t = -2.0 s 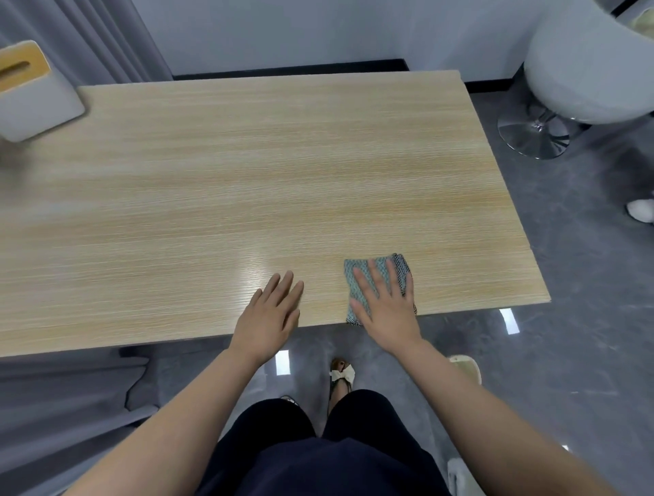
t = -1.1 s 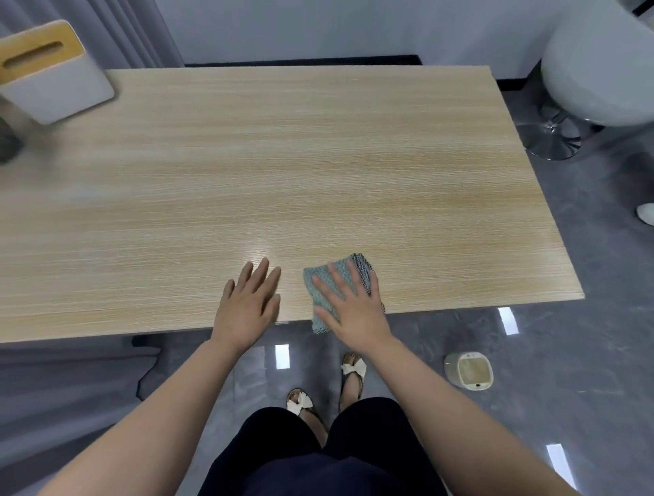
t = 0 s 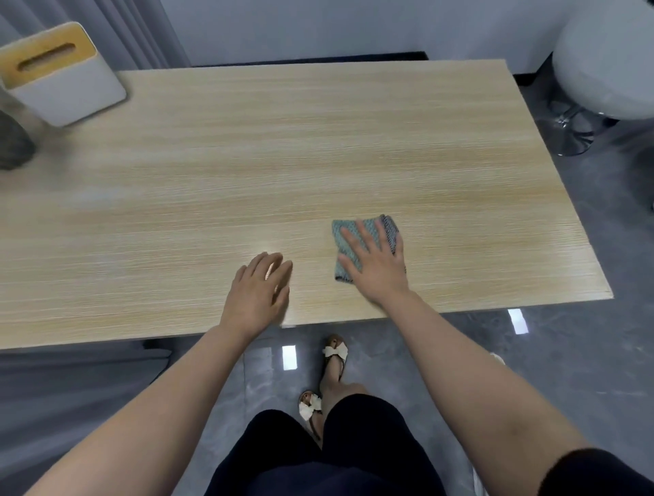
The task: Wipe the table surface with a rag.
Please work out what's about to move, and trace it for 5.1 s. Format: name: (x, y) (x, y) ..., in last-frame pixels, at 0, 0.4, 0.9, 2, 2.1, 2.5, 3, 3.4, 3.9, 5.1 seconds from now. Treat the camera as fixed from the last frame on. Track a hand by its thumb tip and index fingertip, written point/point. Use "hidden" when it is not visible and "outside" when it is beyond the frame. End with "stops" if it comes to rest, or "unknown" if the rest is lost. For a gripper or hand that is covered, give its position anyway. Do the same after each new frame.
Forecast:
blue-green rag: (366, 248) (334, 277) (382, 213) (347, 214) (334, 228) (379, 169) (326, 201) (377, 153) (332, 175) (365, 131)
left hand: (286, 285)/(286, 266) (285, 281)/(280, 254) (288, 270)/(284, 245) (290, 241)/(285, 230) (289, 238)/(284, 227) (290, 224)/(288, 204) (288, 217)/(286, 196) (286, 217)/(286, 197) (287, 219)/(285, 200) (285, 175)/(285, 160)
right hand: (343, 254)/(347, 225) (311, 295)/(310, 267) (358, 217)/(366, 191) (323, 224)/(323, 199) (312, 243)/(307, 215) (356, 173)/(364, 149) (310, 215)/(306, 188) (355, 155)/(365, 135) (317, 185)/(313, 161) (343, 135)/(353, 117)

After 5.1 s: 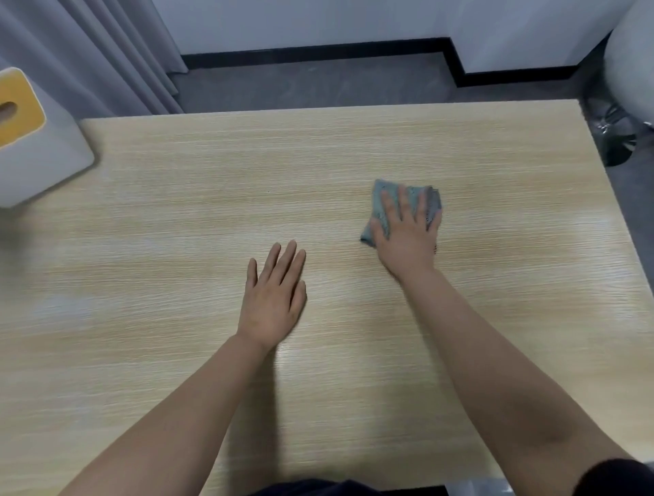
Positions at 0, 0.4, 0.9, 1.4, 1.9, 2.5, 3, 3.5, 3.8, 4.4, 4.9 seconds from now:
blue-green rag: (403, 214) (367, 226) (352, 216) (401, 172) (377, 158) (393, 135) (347, 134) (352, 129) (363, 131) (342, 134) (351, 125)
left hand: (301, 281)/(299, 251) (302, 280)/(300, 250) (296, 227)/(292, 196) (297, 187)/(290, 157) stops
right hand: (374, 218)/(386, 190) (345, 236)/(347, 203) (325, 224)/(331, 192) (378, 172)/(392, 149) (353, 161)/(362, 134) (369, 136)/(380, 112) (324, 137)/(330, 112) (327, 132)/(337, 107) (337, 134)/(347, 108) (318, 137)/(324, 112) (326, 127)/(335, 103)

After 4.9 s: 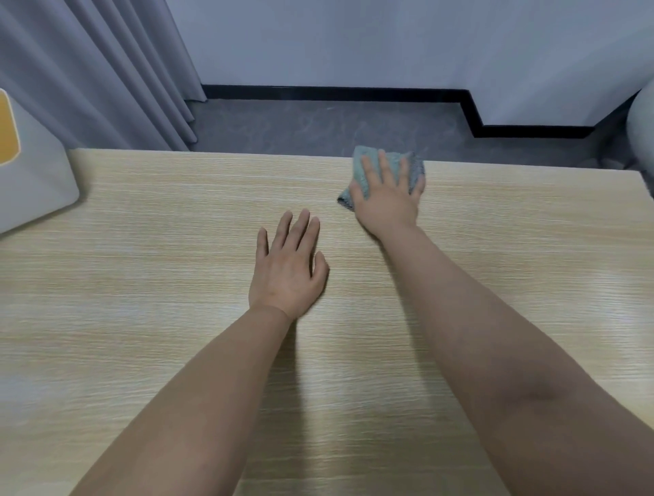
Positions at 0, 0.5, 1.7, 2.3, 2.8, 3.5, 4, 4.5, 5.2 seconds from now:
blue-green rag: (384, 180) (399, 206) (364, 193) (360, 183) (311, 179) (294, 195) (312, 222) (324, 242) (315, 271)
left hand: (318, 248)/(313, 212) (318, 248)/(314, 213) (205, 248)/(204, 212) (204, 249)/(205, 212) (206, 249)/(205, 213) (205, 247)/(204, 212) (206, 267)/(206, 227) (196, 293)/(202, 246) (183, 319)/(195, 272)
right hand: (356, 180)/(368, 153) (372, 206)/(384, 179) (332, 190)/(355, 168) (326, 181)/(349, 158) (281, 178)/(297, 151) (260, 194)/(275, 166) (276, 224)/(295, 193) (287, 247)/(304, 211) (284, 282)/(292, 242)

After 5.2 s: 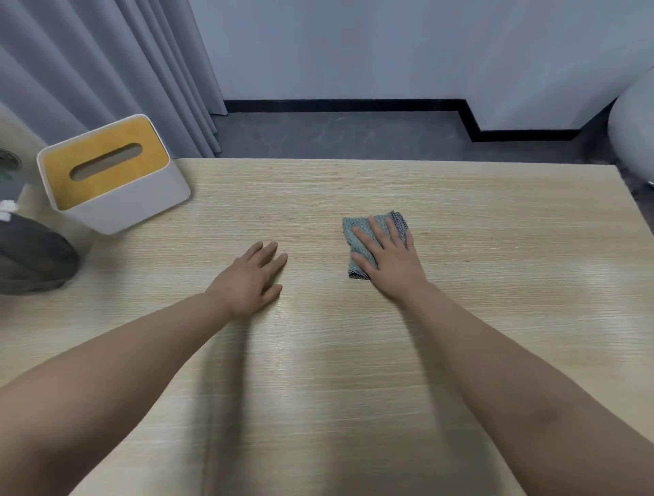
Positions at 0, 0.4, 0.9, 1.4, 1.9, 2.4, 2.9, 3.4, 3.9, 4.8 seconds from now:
blue-green rag: (377, 244) (369, 266) (414, 255) (377, 277) (366, 295) (415, 284) (362, 328) (390, 343) (427, 353) (404, 401)
left hand: (281, 283)/(284, 249) (278, 294)/(282, 260) (274, 300)/(279, 267) (275, 303)/(278, 269) (277, 320)/(280, 280) (275, 325)/(279, 285) (279, 348)/(280, 305) (275, 381)/(282, 337) (248, 399)/(276, 362) (257, 424)/(272, 384)
right hand: (355, 253)/(357, 225) (340, 273)/(348, 242) (385, 259)/(398, 232) (354, 285)/(358, 252) (334, 303)/(340, 269) (389, 285)/(401, 259) (341, 339)/(341, 304) (364, 350)/(366, 315) (403, 359)/(404, 325) (377, 408)/(378, 367)

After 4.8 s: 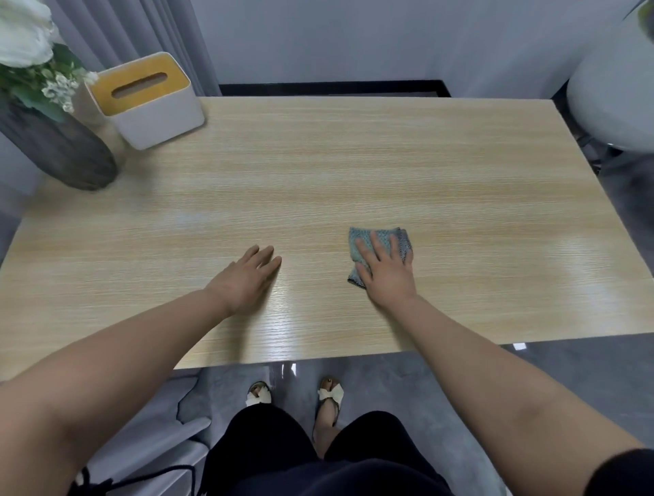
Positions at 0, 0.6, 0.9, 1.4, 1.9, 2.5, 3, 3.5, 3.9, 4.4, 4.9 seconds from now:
blue-green rag: (380, 257) (391, 283) (374, 299) (385, 300) (305, 312) (322, 315) (321, 294) (320, 307) (319, 298) (257, 305) (301, 283)
left hand: (267, 277)/(277, 254) (268, 283)/(276, 261) (266, 291)/(275, 267) (270, 292)/(275, 267) (261, 287)/(260, 261) (256, 287)/(254, 262) (242, 284)/(239, 259) (233, 304)/(233, 275) (229, 299)/(232, 273) (213, 284)/(216, 258) (216, 276)/(221, 258)
right hand: (359, 261)/(360, 236) (370, 288)/(373, 261) (351, 304)/(356, 275) (360, 308)/(367, 276) (280, 332)/(277, 294) (299, 337)/(292, 298) (295, 312)/(294, 274) (291, 321)/(296, 283) (290, 307)/(300, 272) (222, 321)/(231, 282) (271, 288)/(286, 256)

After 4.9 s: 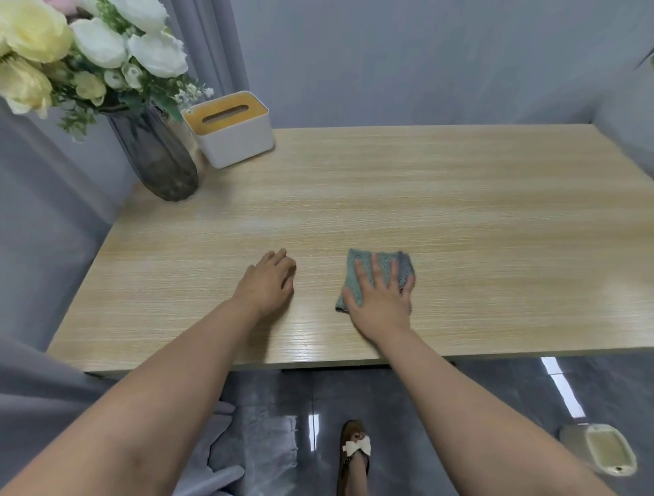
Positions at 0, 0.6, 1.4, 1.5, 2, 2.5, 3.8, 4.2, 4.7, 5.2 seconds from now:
blue-green rag: (376, 281) (410, 261) (398, 233) (409, 230) (339, 239) (363, 214) (330, 192) (384, 175) (341, 172) (329, 166)
left hand: (289, 275)/(292, 260) (293, 266)/(293, 255) (293, 252)/(294, 241) (294, 253)/(295, 238) (294, 233)/(296, 228) (292, 216)/(301, 206) (298, 191)/(299, 175) (299, 184)/(300, 172) (296, 180)/(294, 167) (293, 175)/(292, 164)
right hand: (347, 285)/(360, 255) (384, 264)/(397, 239) (375, 235)/(384, 214) (386, 231)/(396, 212) (316, 247)/(316, 223) (340, 217)/(350, 197) (309, 199)/(312, 179) (364, 177)/(375, 163) (325, 177)/(327, 160) (310, 169)/(313, 153)

